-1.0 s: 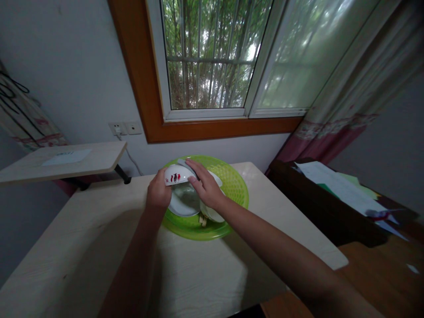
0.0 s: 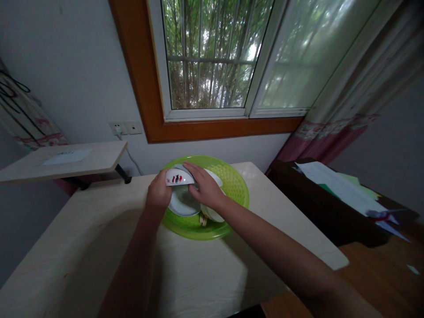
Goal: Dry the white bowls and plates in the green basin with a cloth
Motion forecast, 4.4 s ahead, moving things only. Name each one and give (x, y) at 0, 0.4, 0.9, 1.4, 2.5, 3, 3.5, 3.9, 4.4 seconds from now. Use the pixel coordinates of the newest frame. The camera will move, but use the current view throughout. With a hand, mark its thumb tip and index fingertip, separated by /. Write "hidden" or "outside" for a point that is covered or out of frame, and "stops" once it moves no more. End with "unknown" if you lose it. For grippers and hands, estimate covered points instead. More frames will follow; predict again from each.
white bowl with red and black pattern: (181, 177) (184, 176) (191, 168) (185, 174) (180, 182) (182, 178) (182, 186) (179, 179) (178, 180)
grey cloth: (187, 172) (192, 189) (194, 184) (192, 190) (180, 171) (192, 169) (183, 170) (188, 169) (178, 171)
left hand: (169, 183)/(172, 171) (169, 183)/(174, 168) (178, 179)/(175, 171) (171, 169)/(173, 165) (174, 173)/(175, 163) (176, 176)/(180, 169) (180, 178)/(182, 172) (171, 173)/(174, 165) unknown
right hand: (191, 186)/(182, 165) (198, 182)/(190, 164) (205, 174)/(197, 162) (198, 177)/(192, 160) (190, 186)/(177, 178) (197, 169)/(189, 162) (188, 181)/(177, 173) (195, 172)/(187, 164) (185, 187)/(175, 172)

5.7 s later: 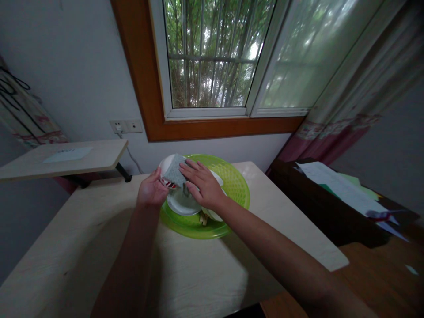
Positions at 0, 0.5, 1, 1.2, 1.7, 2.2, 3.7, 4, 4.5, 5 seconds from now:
white bowl with red and black pattern: (172, 174) (173, 174) (179, 180) (179, 179) (180, 181) (183, 179) (182, 173) (177, 170) (173, 168) (188, 183)
grey cloth: (178, 172) (181, 175) (185, 186) (189, 185) (184, 171) (194, 184) (197, 183) (195, 183) (189, 182) (203, 189)
left hand: (163, 168)/(169, 160) (162, 169)/(169, 162) (174, 174)/(179, 168) (176, 174)/(180, 167) (176, 175)/(181, 167) (178, 178)/(182, 172) (172, 171)/(174, 164) (163, 168)/(167, 160) (160, 168)/(164, 159) (181, 176)/(185, 173)
right hand: (186, 184)/(178, 170) (190, 181)/(181, 170) (190, 180)/(180, 166) (196, 171)/(189, 160) (188, 183)/(181, 171) (193, 174)/(185, 162) (204, 163)/(194, 159) (202, 166)/(192, 160) (194, 171)/(189, 159) (203, 165)/(190, 163)

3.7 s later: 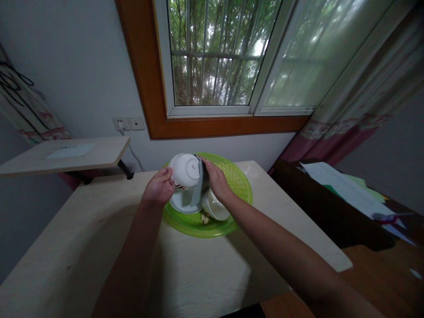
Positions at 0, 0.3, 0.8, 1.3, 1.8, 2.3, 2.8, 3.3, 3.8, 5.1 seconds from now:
white bowl with red and black pattern: (184, 171) (179, 168) (175, 166) (191, 181) (185, 182) (187, 182) (188, 172) (189, 168) (187, 180) (182, 178)
grey cloth: (199, 182) (197, 181) (191, 181) (205, 188) (187, 172) (191, 177) (201, 184) (201, 186) (202, 193) (190, 171)
left hand: (174, 169)/(176, 162) (166, 166)/(169, 158) (162, 166)/(166, 157) (183, 174)/(187, 171) (178, 171)/(182, 167) (180, 172)/(183, 169) (178, 170)/(180, 164) (181, 171)/(181, 160) (189, 179)/(186, 169) (191, 184)/(180, 171)
right hand: (207, 161)/(197, 157) (205, 164)/(195, 158) (197, 170)/(192, 157) (206, 163)/(193, 161) (194, 182)/(182, 185) (194, 175)/(183, 168) (203, 163)/(198, 158) (203, 163)/(198, 158) (199, 171)/(192, 161) (194, 175)/(185, 164)

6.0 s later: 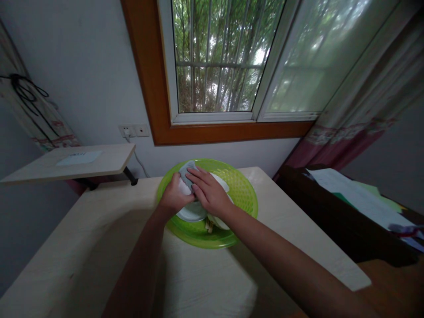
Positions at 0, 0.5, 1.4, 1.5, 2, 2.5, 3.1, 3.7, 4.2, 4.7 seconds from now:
grey cloth: (191, 175) (196, 191) (198, 193) (199, 193) (197, 190) (198, 191) (199, 191) (200, 196) (203, 193) (195, 179)
right hand: (194, 187)/(185, 175) (202, 177)/(196, 168) (204, 177)/(198, 167) (203, 178)/(197, 167) (199, 180)/(192, 167) (198, 178)/(191, 167) (202, 178)/(197, 167) (205, 180)/(200, 169) (204, 182)/(198, 170) (198, 190)/(189, 179)

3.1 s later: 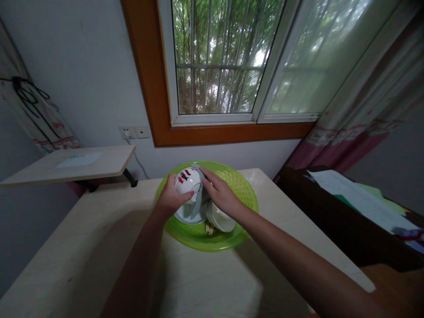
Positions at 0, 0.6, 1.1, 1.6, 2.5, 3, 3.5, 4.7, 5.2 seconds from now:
white bowl with red and black pattern: (187, 184) (189, 184) (190, 185) (189, 191) (190, 193) stops
grey cloth: (199, 193) (200, 198) (203, 195) (195, 182) (195, 182) (199, 195) (199, 196) (201, 201) (202, 202)
left hand: (193, 192)/(182, 179) (194, 194)/(183, 180) (196, 196)/(186, 181) (197, 199)/(190, 185) (199, 202)/(193, 186) stops
right hand: (202, 180)/(197, 168) (206, 182)/(200, 171) (204, 185)/(198, 172) (198, 193)/(189, 181) (196, 197)/(186, 188) (198, 194)/(187, 185) stops

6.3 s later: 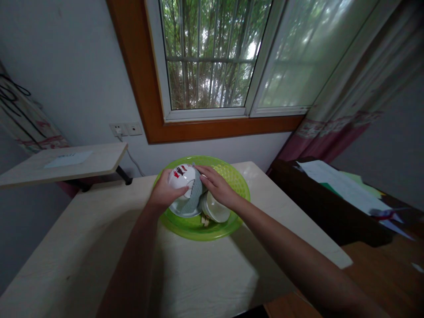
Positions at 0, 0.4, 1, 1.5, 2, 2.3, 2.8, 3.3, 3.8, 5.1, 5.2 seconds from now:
grey cloth: (194, 193) (193, 195) (199, 193) (198, 184) (197, 189) (198, 189) (196, 193) (197, 190) (196, 192) (193, 195) (193, 196)
left hand: (189, 187)/(178, 173) (187, 183)/(176, 171) (191, 187)/(180, 172) (194, 190)/(181, 178) (193, 190)/(179, 178) (194, 191)/(182, 179) (192, 191)/(179, 178) (193, 191)/(181, 180) (192, 191)/(179, 178) (182, 176)/(178, 171) (183, 177)/(177, 172)
right hand: (201, 178)/(193, 167) (201, 178)/(198, 161) (198, 183)/(195, 163) (197, 187)/(191, 166) (202, 182)/(198, 163) (196, 187)/(196, 165) (204, 176)/(199, 163) (193, 187)/(192, 165) (198, 185)/(196, 165) (192, 196)/(188, 174) (192, 197)/(187, 174)

